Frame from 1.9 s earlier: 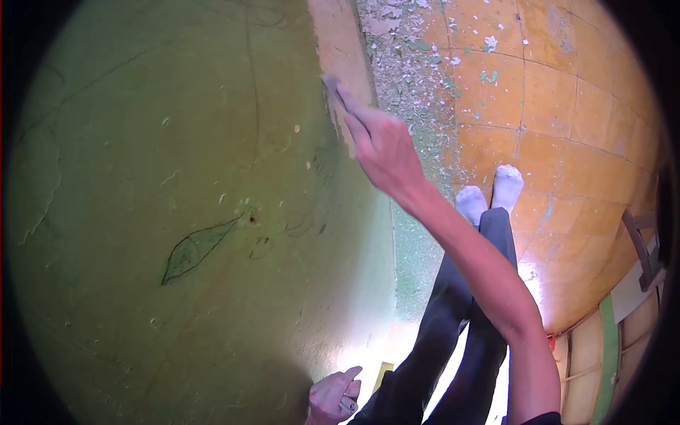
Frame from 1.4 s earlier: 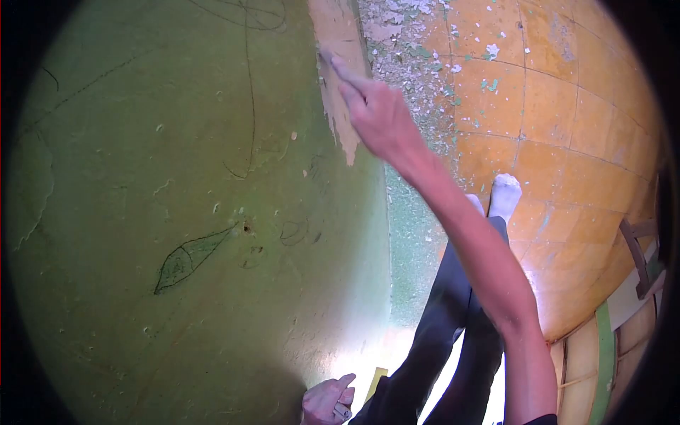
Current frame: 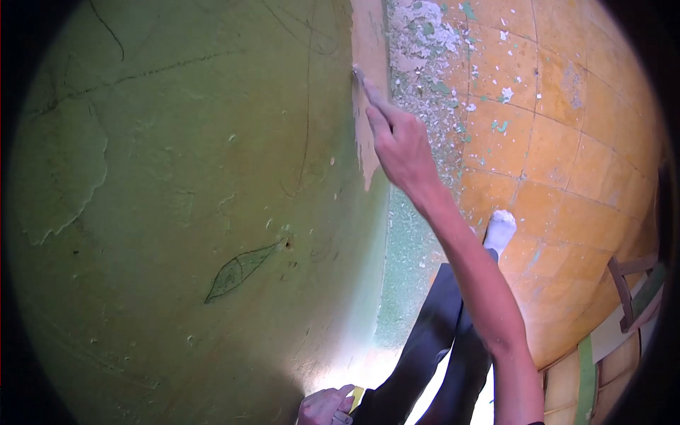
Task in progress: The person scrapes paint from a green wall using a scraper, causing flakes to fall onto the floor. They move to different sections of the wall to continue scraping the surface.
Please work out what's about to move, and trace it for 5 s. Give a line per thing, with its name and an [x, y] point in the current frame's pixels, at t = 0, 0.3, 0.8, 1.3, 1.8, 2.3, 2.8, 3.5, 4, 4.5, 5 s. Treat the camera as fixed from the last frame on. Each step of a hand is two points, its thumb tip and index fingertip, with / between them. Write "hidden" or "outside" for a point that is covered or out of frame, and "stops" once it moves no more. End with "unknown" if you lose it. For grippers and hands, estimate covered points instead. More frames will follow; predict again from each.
metal paint scraper: [362, 82] [357, 59] [358, 82] [367, 105] [361, 72] [363, 141] [364, 82] [364, 113] [363, 174] [399, 222] [545, 381]
left hand: [343, 401]/[345, 389] [343, 402]/[348, 389] [343, 400]/[345, 394] [346, 399]/[352, 387] [344, 396]/[350, 385] [343, 397]/[351, 384] [344, 396]/[352, 380] [343, 394]/[352, 382] [345, 393]/[353, 382] [354, 391]/[353, 385] [350, 408]/[353, 401]
right hand: [377, 108]/[369, 85] [368, 83]/[362, 61] [368, 99]/[361, 70] [384, 132]/[378, 102] [371, 99]/[368, 68] [375, 169]/[368, 136] [378, 108]/[373, 73] [381, 144]/[376, 108] [377, 203]/[370, 170] [417, 236]/[400, 208] [543, 386]/[550, 373]

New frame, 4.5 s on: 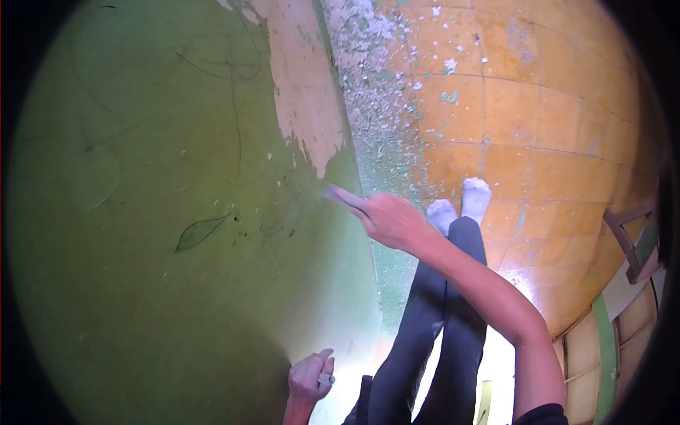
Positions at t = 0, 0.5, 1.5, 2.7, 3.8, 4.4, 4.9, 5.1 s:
metal paint scraper: [342, 198] [548, 343] hidden hidden outside outside outside outside
gray-handled wire brush: [325, 379] [323, 376] hidden hidden hidden outside outside outside
left hand: [330, 358]/[329, 352] [328, 375]/[331, 369] unknown
right hand: [361, 207]/[342, 186] [547, 350]/[553, 335] unknown

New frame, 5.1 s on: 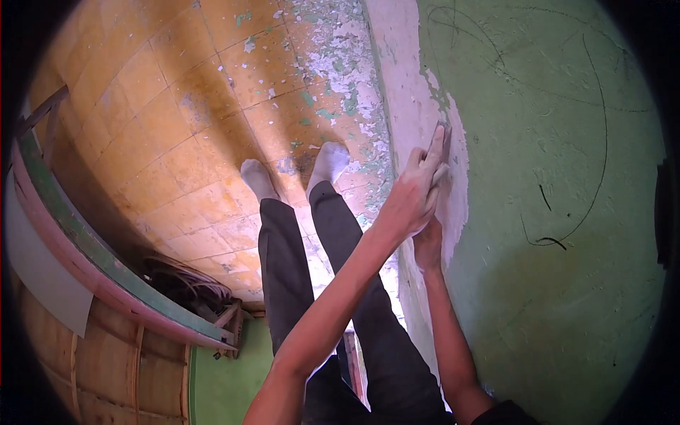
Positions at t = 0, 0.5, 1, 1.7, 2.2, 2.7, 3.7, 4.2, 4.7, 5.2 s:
metal paint scraper: [444, 146] [449, 164] [436, 96] [423, 81] [420, 73] [436, 114] [420, 43] [435, 84] [420, 67] [411, 4]
gray-handled wire brush: [430, 186] [428, 201] [413, 131] [403, 115] [400, 106] [411, 147] [399, 83] [406, 115] [396, 94] [393, 32]
left hand: [434, 180]/[436, 127] [428, 192]/[440, 140] [419, 132]/[426, 109] [406, 114]/[408, 107] [407, 107]/[412, 95] [418, 133]/[420, 124] [414, 76]/[409, 80] [417, 104]/[410, 107] [401, 94]/[414, 59] [396, 41]/[401, 18]
right hand: [410, 217]/[416, 196] [397, 232]/[400, 222] [388, 238]/[390, 217] [388, 244]/[387, 219] [395, 251]/[389, 221] stops

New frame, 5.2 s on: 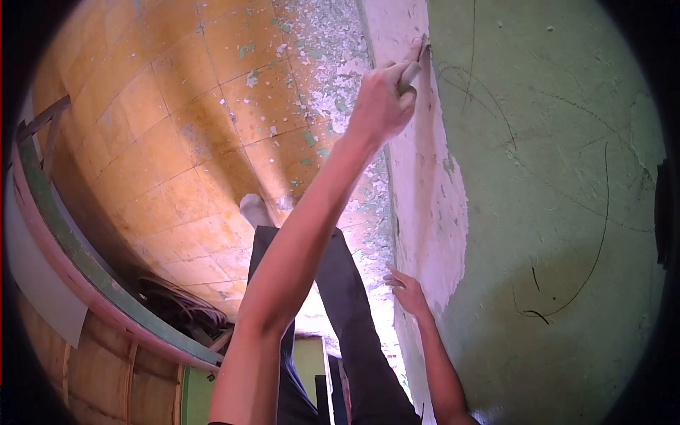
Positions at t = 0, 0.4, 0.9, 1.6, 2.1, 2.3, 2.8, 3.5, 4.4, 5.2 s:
metal paint scraper: [422, 56] [423, 26] [425, 75] [444, 201] [439, 159] [446, 163] [451, 204] [460, 165] [450, 142] [447, 136]
gray-handled wire brush: [402, 87] [403, 57] [408, 106] [423, 231] [418, 189] [425, 198] [429, 235] [436, 201] [425, 176] [419, 170]
left hand: [404, 98]/[411, 72] [414, 63]/[411, 55] [418, 115]/[414, 116] [428, 229]/[440, 186] [424, 189]/[435, 151] [428, 200]/[438, 151] [434, 230]/[447, 182] [442, 202]/[453, 165] [432, 161]/[434, 148] [426, 162]/[438, 123]

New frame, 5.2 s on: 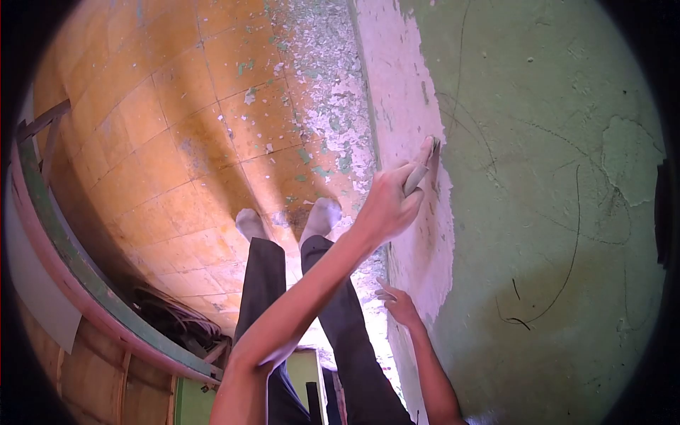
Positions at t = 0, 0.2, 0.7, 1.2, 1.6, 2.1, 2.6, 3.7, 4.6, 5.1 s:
metal paint scraper: [433, 157] [418, 56] [421, 92] [430, 160] [443, 134] [449, 233] [442, 235] [448, 198] [438, 131] [332, 222]
gray-handled wire brush: [408, 189] [400, 101] [400, 124] [402, 193] [421, 174] [425, 265] [417, 265] [425, 232] [415, 162] [319, 251]
left hand: [415, 182]/[425, 145] [410, 98]/[411, 98] [404, 129]/[401, 127] [408, 193]/[419, 165] [427, 180]/[427, 154] [437, 250]/[439, 233] [420, 267]/[436, 221] [430, 224]/[433, 205] [414, 170]/[426, 123] [339, 219]/[338, 220]
right hand: [388, 304]/[379, 278] [389, 305]/[379, 279] [388, 302]/[380, 277] [387, 308]/[378, 283] [387, 307]/[379, 283] [385, 305]/[382, 285] [376, 308]/[378, 287] [387, 309]/[379, 286] [383, 310]/[373, 284] [379, 311]/[369, 288]

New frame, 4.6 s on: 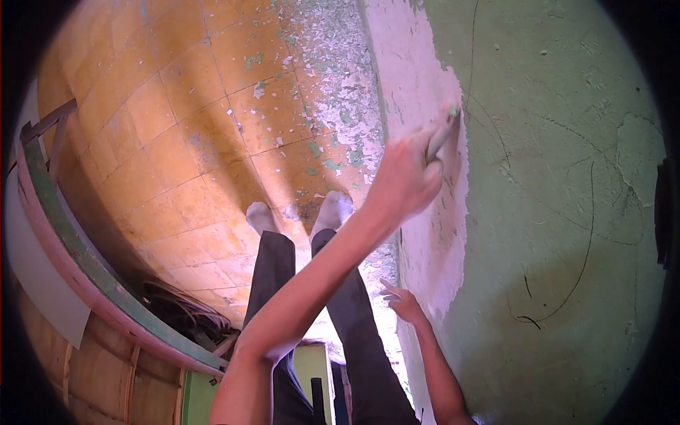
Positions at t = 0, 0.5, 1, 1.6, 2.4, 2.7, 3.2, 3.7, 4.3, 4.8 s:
metal paint scraper: [450, 124] [344, 216] [413, 81] [445, 89] [437, 65] [436, 69] [432, 43] [447, 88] [429, 6] [446, 80]
gray-handled wire brush: [427, 155] [330, 245] [395, 141] [409, 132] [408, 99] [406, 103] [397, 75] [417, 120] [404, 45] [410, 117]
left hand: [427, 163]/[438, 116] [350, 213]/[350, 214] [430, 113]/[424, 102] [424, 122]/[416, 130] [422, 99]/[410, 105] [414, 107]/[417, 105] [410, 75]/[406, 81] [427, 107]/[427, 97] [421, 39]/[421, 23] [423, 115]/[435, 89]
right hand: [393, 304]/[383, 278] [389, 305]/[379, 282] [388, 305]/[377, 282] [389, 307]/[379, 284] [387, 312]/[378, 290] [387, 312]/[376, 289] [385, 312]/[374, 290] stops

